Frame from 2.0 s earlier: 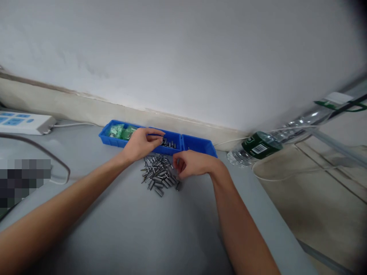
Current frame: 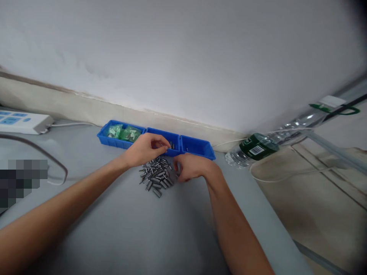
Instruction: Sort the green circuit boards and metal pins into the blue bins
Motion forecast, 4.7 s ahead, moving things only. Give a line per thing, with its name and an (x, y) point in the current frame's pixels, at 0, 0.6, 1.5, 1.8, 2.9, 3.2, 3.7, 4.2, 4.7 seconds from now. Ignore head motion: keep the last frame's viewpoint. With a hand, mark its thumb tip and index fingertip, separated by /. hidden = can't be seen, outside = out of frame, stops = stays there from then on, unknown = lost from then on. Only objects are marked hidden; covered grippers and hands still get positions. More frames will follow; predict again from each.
thick metal pin: (177, 179) (172, 150) hidden hidden hidden hidden hidden hidden hidden
thick metal pin: hidden hidden (167, 172) (172, 165) (160, 140) hidden hidden hidden hidden
thick metal pin: hidden hidden hidden hidden (169, 177) (172, 164) (171, 145) (161, 142) hidden
left hand: (168, 148)/(170, 149) (172, 150)/(173, 152) (162, 140)/(166, 141) (165, 143)/(169, 145) (162, 141)/(166, 140) (165, 143)/(168, 144) (172, 146)/(168, 147) (163, 143)/(164, 140) (162, 143)/(165, 143)
right hand: (183, 182)/(177, 176) (170, 158)/(181, 152) (171, 176)/(170, 169) (177, 168)/(171, 165) (173, 182)/(171, 175) (175, 176)/(170, 171) (171, 149)/(175, 144) (167, 159)/(174, 153) (170, 178)/(171, 172)

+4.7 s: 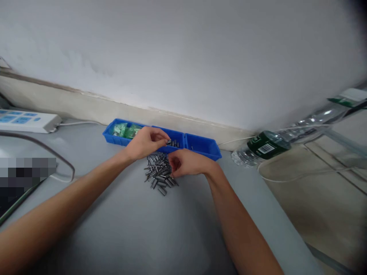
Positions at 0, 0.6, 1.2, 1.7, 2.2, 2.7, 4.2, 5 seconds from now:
thin metal pin: hidden (176, 165) (177, 146) hidden hidden hidden hidden hidden
left hand: (167, 141)/(169, 141) (173, 152)/(174, 153) (174, 151)/(171, 155) (157, 165)/(160, 168) (156, 172)/(160, 177) (161, 166)/(160, 170) (160, 170)/(157, 172) (170, 151)/(171, 150)
right hand: (175, 176)/(176, 170) (178, 163)/(174, 161) (179, 147)/(180, 144) (197, 139)/(194, 138) (176, 160)/(175, 159) (178, 159)/(177, 159) (176, 183)/(175, 177) (172, 167)/(174, 165)

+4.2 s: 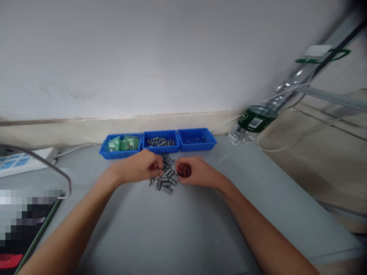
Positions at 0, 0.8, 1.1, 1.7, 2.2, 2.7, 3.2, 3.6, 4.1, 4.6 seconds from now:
thick metal pin: hidden (165, 155) (152, 143) hidden hidden hidden hidden hidden hidden hidden
thick metal pin: hidden hidden (171, 175) (173, 167) (171, 162) (159, 143) hidden hidden hidden hidden
thick metal pin: hidden (172, 182) (172, 182) (172, 182) (172, 182) (172, 181) (175, 177) (169, 163) (162, 150) hidden
left hand: (161, 172)/(159, 175) (165, 152)/(166, 151) (153, 143)/(155, 142) (164, 153)/(165, 152) (170, 160)/(169, 159) (156, 147)/(159, 142) (164, 152)/(167, 151) (168, 160)/(169, 160) (159, 151)/(162, 150) (159, 147)/(163, 146)
right hand: (179, 180)/(177, 175) (171, 167)/(173, 164) (176, 177)/(171, 175) (173, 171)/(172, 166) (172, 168)/(176, 161) (172, 183)/(172, 177) (178, 181)/(169, 175) (172, 168)/(172, 163) (171, 169)/(170, 164) (176, 176)/(167, 174)

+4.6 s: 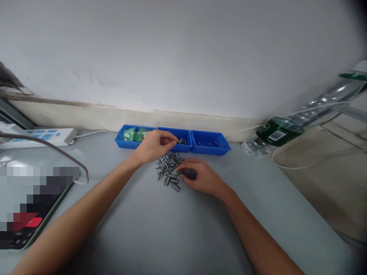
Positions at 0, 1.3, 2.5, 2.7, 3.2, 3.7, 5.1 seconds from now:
thick metal pin: (178, 173) (174, 137) hidden hidden hidden hidden hidden
thick metal pin: hidden (174, 177) (184, 167) (185, 157) (179, 149) hidden hidden
thick metal pin: (175, 187) (175, 187) (175, 187) (175, 187) (175, 187) (178, 180) hidden
left hand: (174, 144)/(178, 143) (171, 142)/(176, 135) (181, 150)/(184, 149) (183, 154)/(184, 154) (177, 149)/(180, 148) (177, 147)/(180, 147) (165, 150)/(165, 141)
right hand: (185, 174)/(176, 171) (177, 182)/(178, 176) (186, 172)/(182, 168) (187, 162)/(186, 157) (182, 167)/(186, 161) (184, 183)/(180, 180) (177, 173)/(172, 170)

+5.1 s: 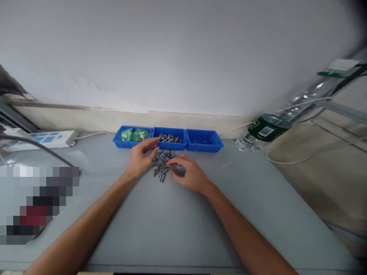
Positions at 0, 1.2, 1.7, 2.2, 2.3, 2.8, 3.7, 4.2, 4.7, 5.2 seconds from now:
thick metal pin: (163, 177) (163, 177) (166, 181) (177, 172) (175, 171) (171, 163) hidden hidden hidden hidden
left hand: (160, 148)/(160, 140) (163, 155)/(165, 152) (159, 154)/(164, 152) (157, 156)/(163, 155) (159, 157)/(164, 156) (171, 162)/(170, 159) (152, 160)/(161, 157) (151, 159)/(156, 159) (148, 159)/(154, 160) (154, 157)/(157, 158)
right hand: (171, 170)/(167, 167) (168, 164)/(169, 161) (167, 183)/(161, 182) (181, 176)/(178, 177) (179, 176)/(177, 175) (173, 165)/(174, 160) (184, 160)/(176, 156) (182, 161)/(176, 157) (182, 161)/(175, 158) (178, 160)/(172, 156)

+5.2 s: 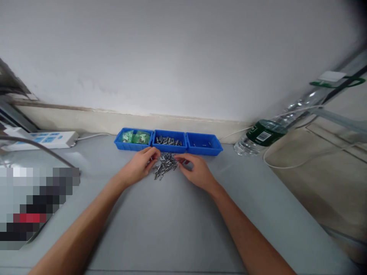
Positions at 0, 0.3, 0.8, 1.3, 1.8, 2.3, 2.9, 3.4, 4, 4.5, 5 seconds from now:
thin metal pin: hidden (170, 161) (185, 148) hidden hidden hidden hidden hidden hidden hidden hidden
thin metal pin: hidden hidden hidden hidden (170, 162) (185, 148) hidden hidden hidden hidden hidden
left hand: (155, 159)/(158, 160) (163, 161)/(163, 163) (153, 160)/(153, 159) (155, 159)/(155, 160) (167, 162)/(166, 164) (159, 160)/(166, 156) (153, 159)/(157, 160) (153, 157)/(158, 157) (160, 162)/(162, 157) (159, 166)/(163, 158) (159, 159)/(160, 151)
right hand: (179, 163)/(173, 158) (171, 167)/(169, 159) (189, 151)/(186, 146) (186, 153)/(183, 151) (172, 165)/(170, 160) (188, 150)/(185, 146) (192, 151)/(191, 142) (181, 155)/(179, 151) (179, 155)/(178, 152) (195, 150)/(192, 143) (187, 153)/(184, 148)

